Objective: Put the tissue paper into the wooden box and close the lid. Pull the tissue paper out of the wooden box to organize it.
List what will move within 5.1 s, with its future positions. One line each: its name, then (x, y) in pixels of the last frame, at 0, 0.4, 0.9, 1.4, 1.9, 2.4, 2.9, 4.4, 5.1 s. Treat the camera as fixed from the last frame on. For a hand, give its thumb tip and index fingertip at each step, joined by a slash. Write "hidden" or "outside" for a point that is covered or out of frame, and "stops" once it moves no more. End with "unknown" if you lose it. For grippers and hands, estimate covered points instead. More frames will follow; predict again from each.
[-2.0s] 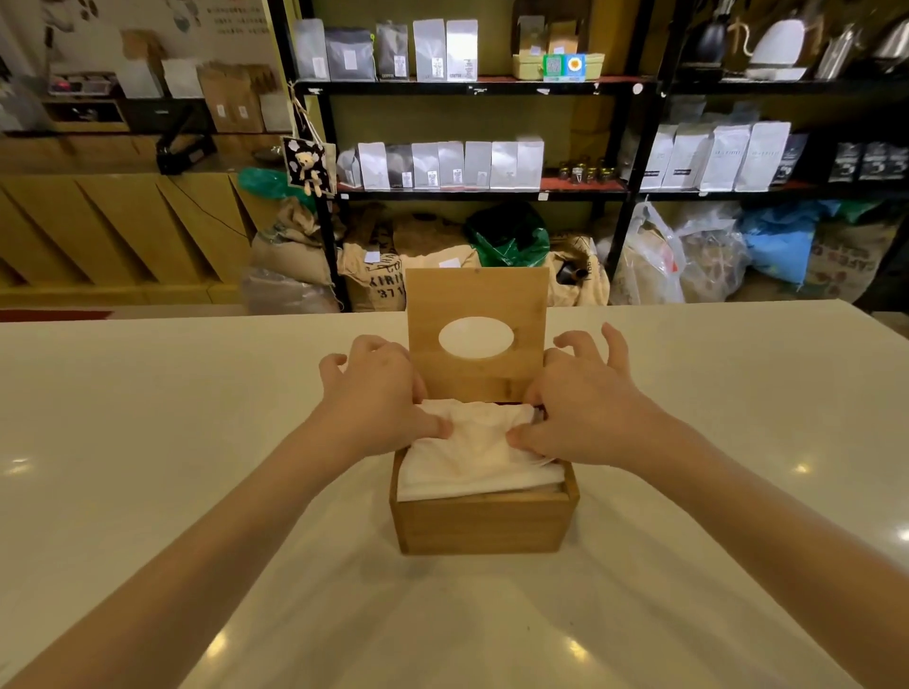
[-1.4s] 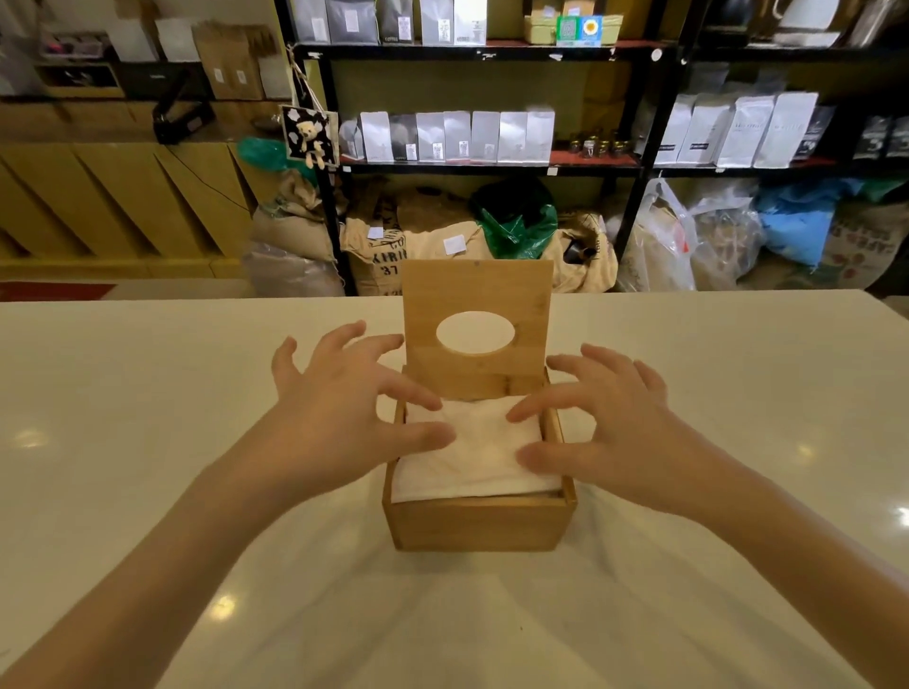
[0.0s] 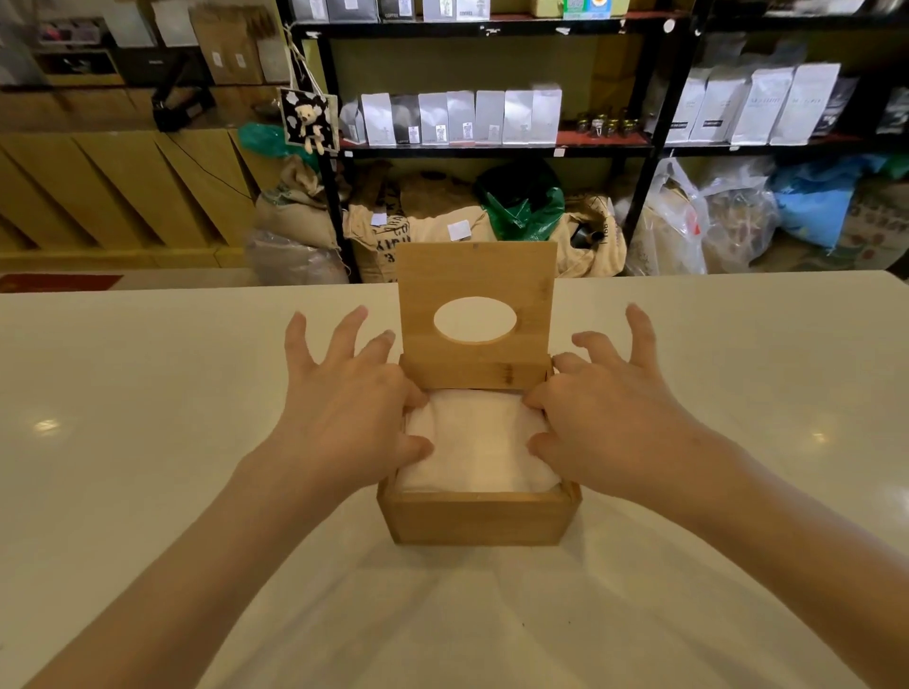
white tissue paper stack: (477, 443) (482, 441) (478, 443) (478, 445) (480, 463) (480, 463) (480, 463) (450, 449) (445, 447)
wooden box lid with oval slot: (476, 317) (476, 317) (476, 317) (476, 317) (476, 319) (476, 359) (478, 447) (491, 447) (491, 447)
left hand: (444, 431)/(435, 384) (451, 451)/(439, 395) (461, 439)/(437, 402) (464, 417)/(441, 410) (439, 281)/(436, 233) (407, 349)/(413, 314) (428, 519)/(441, 460) (455, 500)/(442, 364) (454, 491)/(440, 365)
right hand: (534, 415)/(530, 400) (518, 448)/(505, 393) (495, 437)/(503, 397) (488, 428)/(492, 403) (536, 256)/(528, 219) (556, 327)/(541, 298) (569, 509)/(545, 474) (442, 446)/(438, 456) (438, 445)/(428, 453)

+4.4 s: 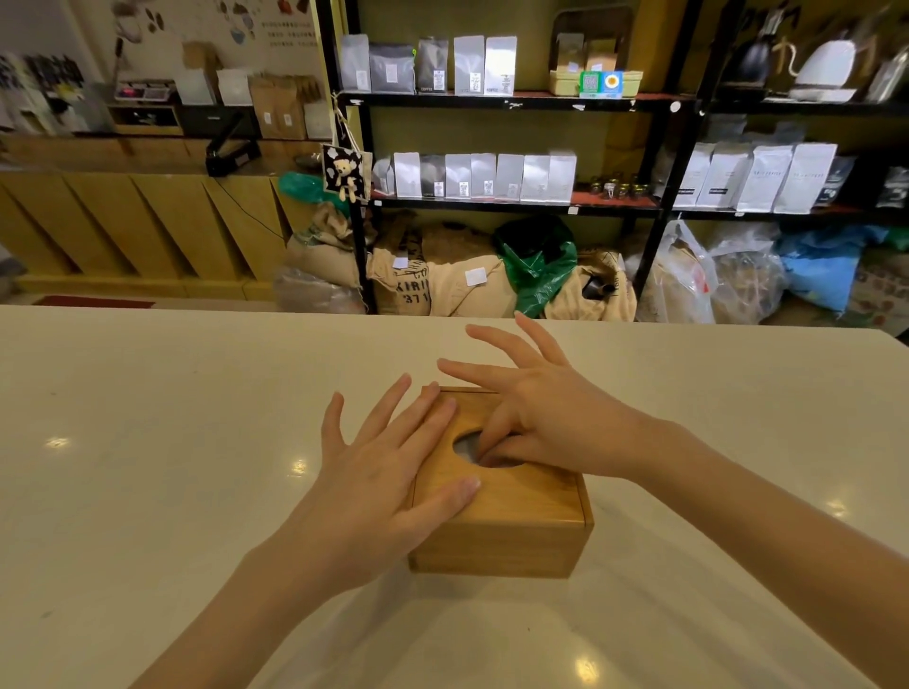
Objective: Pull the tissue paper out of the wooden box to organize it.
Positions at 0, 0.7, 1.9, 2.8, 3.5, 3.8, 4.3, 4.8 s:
white tissue paper stack: (470, 449) (466, 449) (490, 444) (504, 443) (506, 447) (505, 436) (510, 442) (511, 444)
left hand: (477, 483)/(465, 379) (475, 477)/(463, 380) (479, 485)/(470, 379) (480, 420)/(479, 416) (532, 492)/(494, 419) (461, 448)/(470, 441) (463, 413)/(468, 430) (459, 429)/(456, 445)
right hand: (461, 452)/(456, 463) (457, 452)/(447, 460) (472, 409)/(468, 418) (493, 418)/(498, 407) (527, 417)/(525, 423) (537, 418)/(533, 430) (552, 436)/(544, 440) (558, 432)/(559, 432)

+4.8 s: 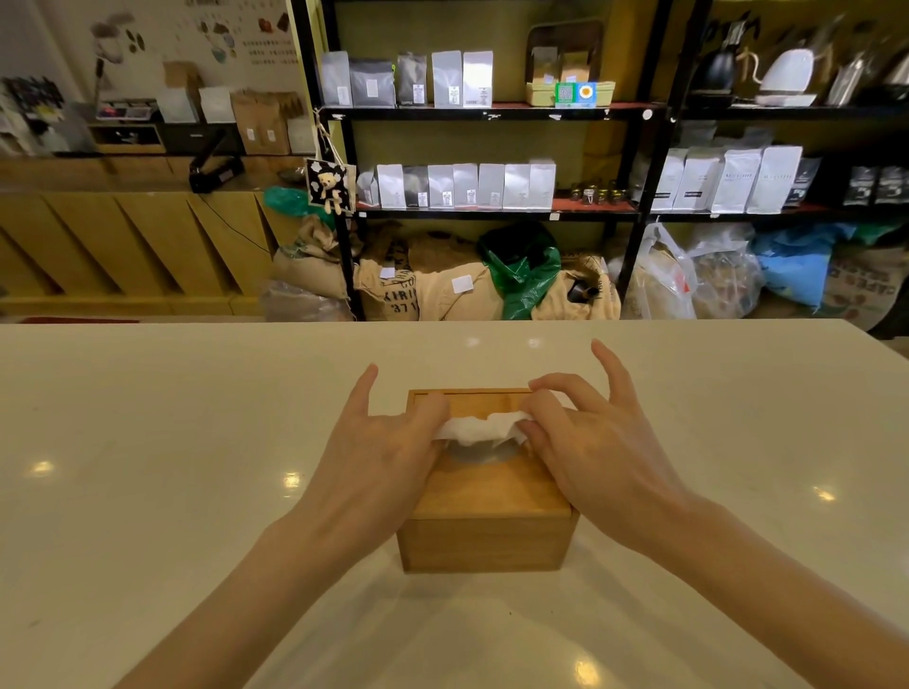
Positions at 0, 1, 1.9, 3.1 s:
left hand: (435, 422)/(434, 438) (445, 384)/(449, 413) (443, 413)/(465, 427) (422, 364)/(439, 407)
right hand: (530, 422)/(533, 422) (526, 390)/(516, 404) (533, 406)/(505, 414) (489, 439)/(490, 389)

